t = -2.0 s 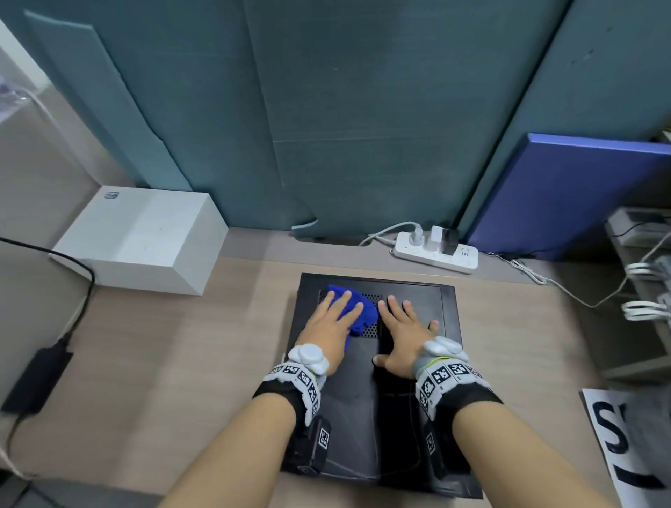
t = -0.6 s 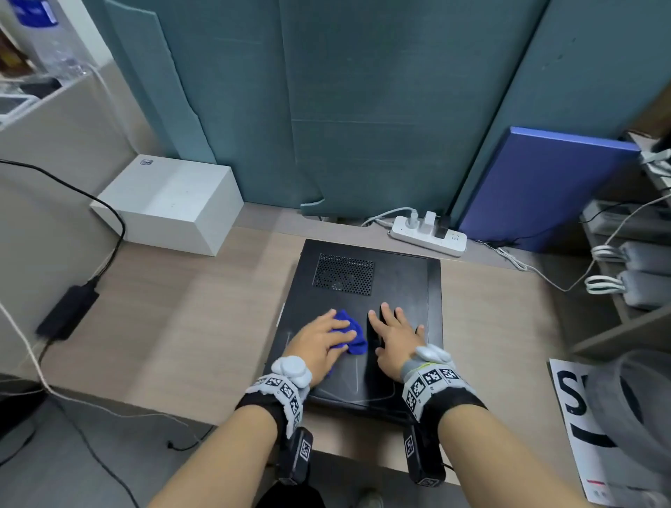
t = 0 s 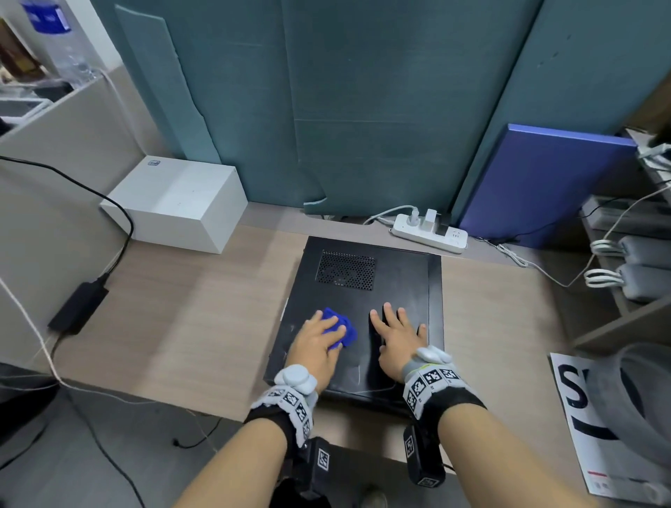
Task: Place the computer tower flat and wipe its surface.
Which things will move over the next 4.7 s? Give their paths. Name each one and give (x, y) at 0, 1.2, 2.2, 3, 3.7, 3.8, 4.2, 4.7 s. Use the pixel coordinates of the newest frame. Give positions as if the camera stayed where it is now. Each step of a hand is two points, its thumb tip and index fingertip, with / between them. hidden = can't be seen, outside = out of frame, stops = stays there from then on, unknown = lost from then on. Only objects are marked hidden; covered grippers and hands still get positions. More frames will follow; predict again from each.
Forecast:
blue cloth: (339, 327) (312, 359) (274, 352) (320, 346) (360, 329) (360, 324) (385, 311) (403, 315)
left hand: (336, 350)/(345, 334) (303, 370)/(316, 365) (279, 358)/(286, 344) (306, 362)/(320, 331) (366, 340)/(367, 309) (368, 333)/(365, 304) (382, 318)/(393, 299) (402, 329)/(410, 320)
right hand: (385, 348)/(373, 310) (348, 358)/(348, 320) (333, 356)/(338, 319) (371, 339)/(364, 309) (432, 331)/(425, 304) (429, 330)/(434, 306) (424, 329)/(438, 304) (430, 329)/(443, 298)

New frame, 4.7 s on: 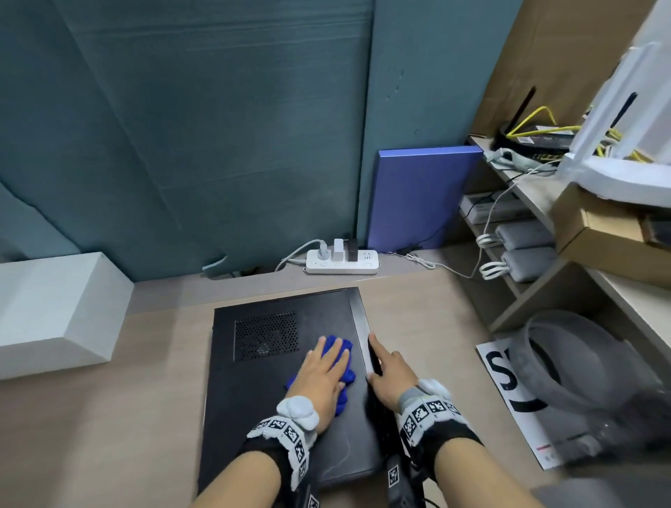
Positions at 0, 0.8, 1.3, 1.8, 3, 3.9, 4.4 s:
blue cloth: (337, 367) (309, 327) (340, 322) (365, 396) (349, 435) (282, 424) (252, 396)
left hand: (340, 385)/(346, 367) (312, 330)/(311, 307) (340, 326)/(348, 307) (367, 408)/(380, 384) (365, 470)/(347, 397) (285, 439)/(278, 392) (273, 409)/(255, 368)
right hand: (367, 370)/(370, 332) (371, 370)/(369, 330) (374, 373)/(374, 340) (388, 393)/(382, 371) (411, 452)/(393, 424) (361, 449)/(366, 398) (387, 398)/(373, 370)

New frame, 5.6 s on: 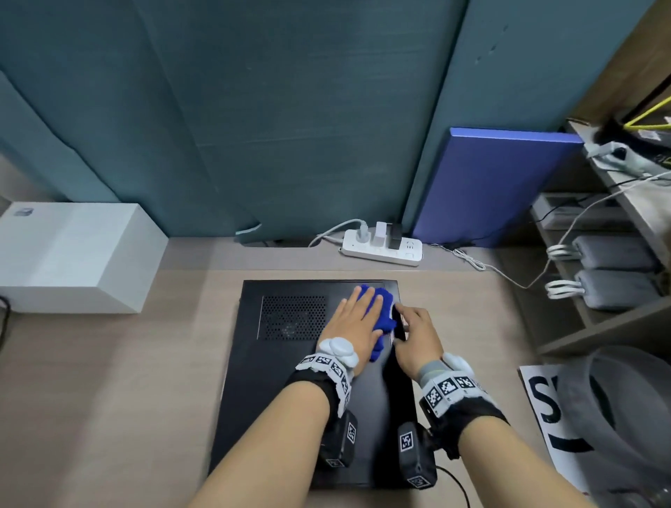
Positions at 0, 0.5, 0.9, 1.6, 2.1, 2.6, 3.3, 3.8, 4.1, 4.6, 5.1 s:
blue cloth: (380, 314) (261, 292) (358, 293) (287, 305) (275, 323) (389, 370) (274, 389) (379, 423) (284, 423) (315, 411) (290, 380)
left hand: (375, 328)/(375, 296) (266, 303)/(253, 278) (365, 307)/(362, 278) (286, 318)/(286, 286) (286, 341)/(277, 310) (386, 394)/(388, 356) (292, 417)/(276, 382) (381, 454)/(374, 402) (292, 446)/(276, 399) (347, 437)/(320, 393) (298, 399)/(280, 361)
right hand: (402, 341)/(395, 309) (394, 337)/(400, 298) (393, 336)/(411, 289) (395, 344)/(399, 325) (405, 376)/(404, 344) (414, 389)/(403, 352) (411, 417)/(403, 375) (414, 426)/(402, 388) (380, 415)/(383, 364) (398, 399)/(383, 363) (396, 380)/(380, 354)

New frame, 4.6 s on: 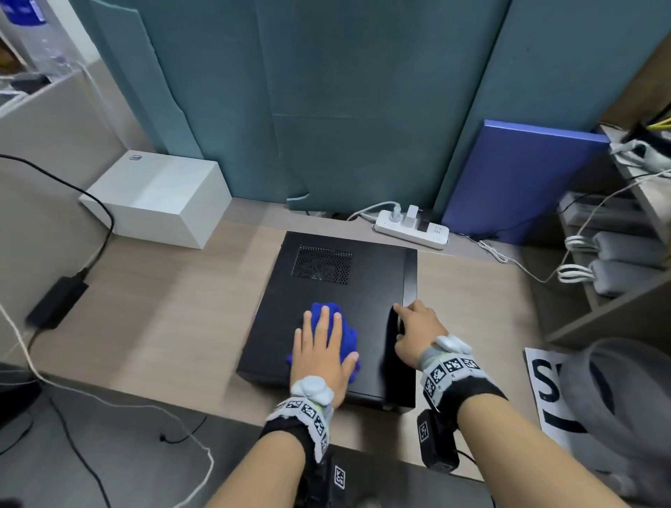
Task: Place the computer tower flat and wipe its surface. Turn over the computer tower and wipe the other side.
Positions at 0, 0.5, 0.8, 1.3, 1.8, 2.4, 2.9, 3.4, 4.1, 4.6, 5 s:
black computer tower: (339, 312) (339, 312) (339, 312) (339, 312) (339, 312) (339, 312) (339, 315) (339, 284) (327, 282) (301, 307) (331, 300)
blue cloth: (331, 333) (315, 307) (299, 274) (305, 245) (400, 260) (306, 237) (295, 241) (281, 209) (233, 205) (414, 253) (351, 233)
left hand: (354, 356)/(337, 322) (318, 322)/(309, 291) (312, 284)/(296, 261) (309, 257)/(299, 234) (400, 277)/(407, 252) (310, 250)/(302, 224) (305, 243)/(284, 245) (285, 206)/(274, 216) (237, 206)/(229, 212) (452, 270)/(445, 253) (356, 229)/(359, 217)
right hand: (402, 336)/(395, 309) (404, 322)/(394, 302) (408, 305)/(398, 286) (403, 287)/(408, 267) (418, 288)/(428, 262) (394, 276)/(408, 278) (380, 274)/(408, 276) (388, 237)/(421, 239) (399, 254)/(435, 203) (411, 296)/(430, 233) (388, 288)/(435, 228)

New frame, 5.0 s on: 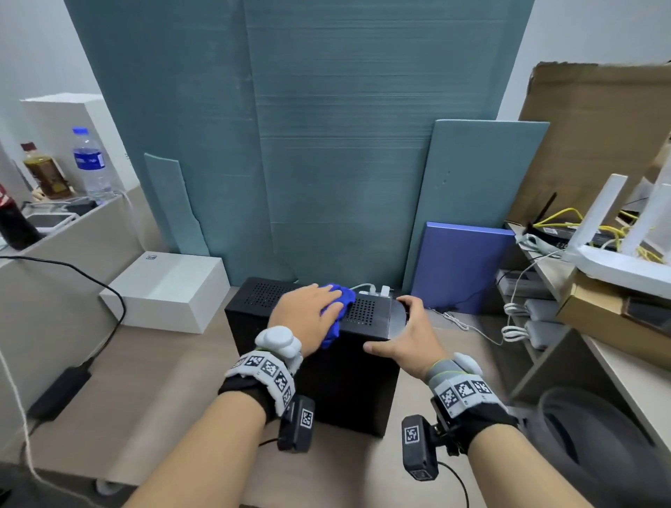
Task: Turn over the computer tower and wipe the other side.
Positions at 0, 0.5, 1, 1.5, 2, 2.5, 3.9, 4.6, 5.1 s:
black computer tower: (323, 356) (309, 349) (301, 353) (312, 354) (303, 351) (299, 350) (301, 370) (329, 318) (337, 339)
blue cloth: (335, 308) (378, 312) (383, 314) (306, 298) (252, 287) (341, 308) (238, 325) (272, 286) (267, 315)
left hand: (339, 305)/(340, 296) (379, 312)/(385, 305) (382, 314)/(387, 309) (302, 295)/(308, 284) (262, 290)/(268, 282) (357, 314)/(364, 303) (244, 346)/(241, 299) (282, 292)/(267, 274) (270, 291)/(263, 297)
right hand: (365, 348)/(394, 302) (362, 357)/(391, 307) (363, 352)/(383, 303) (386, 312)/(385, 302) (386, 310)/(388, 304) (399, 309)/(395, 307) (386, 322)/(386, 345) (406, 277)/(402, 288) (408, 311)/(402, 329)

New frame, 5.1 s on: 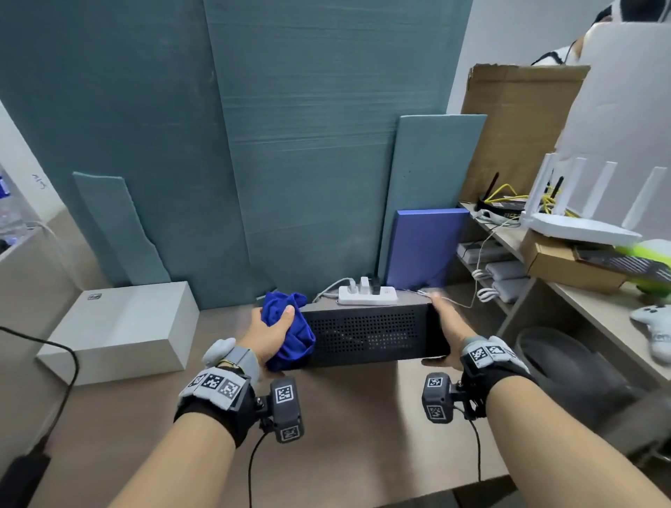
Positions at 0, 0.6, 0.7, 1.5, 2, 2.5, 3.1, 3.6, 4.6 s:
black computer tower: (362, 335) (350, 381) (349, 384) stops
blue cloth: (288, 329) (283, 415) (284, 429) (267, 398) (282, 338) (324, 340) (304, 328) (311, 323) (315, 327)
left hand: (292, 304)/(273, 312) (292, 403)/(281, 409) (291, 415)/(282, 420) (273, 397)/(260, 387) (286, 323)/(281, 331) (324, 349)/(323, 333) (305, 339)/(305, 320) (312, 336)/(313, 316) (319, 345)/(318, 324)
right hand: (429, 294)/(420, 311) (423, 399)/(420, 405) (420, 411)/(421, 417) (390, 375)/(396, 340) (362, 355)/(368, 321) (359, 360)/(364, 321) (358, 359)/(364, 320) (359, 358)/(365, 320) (368, 361)/(390, 322)

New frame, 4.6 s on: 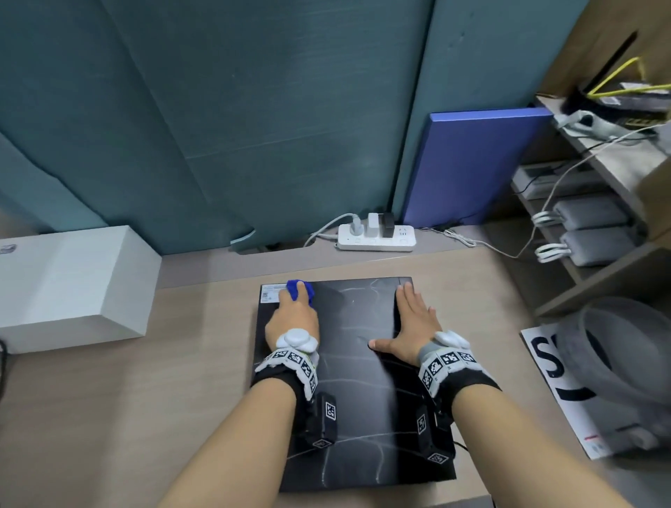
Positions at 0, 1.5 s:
blue cloth: (300, 291) (393, 300)
left hand: (304, 317)/(305, 286) (383, 312)/(398, 291)
right hand: (369, 342)/(403, 285) (412, 335)/(427, 280)

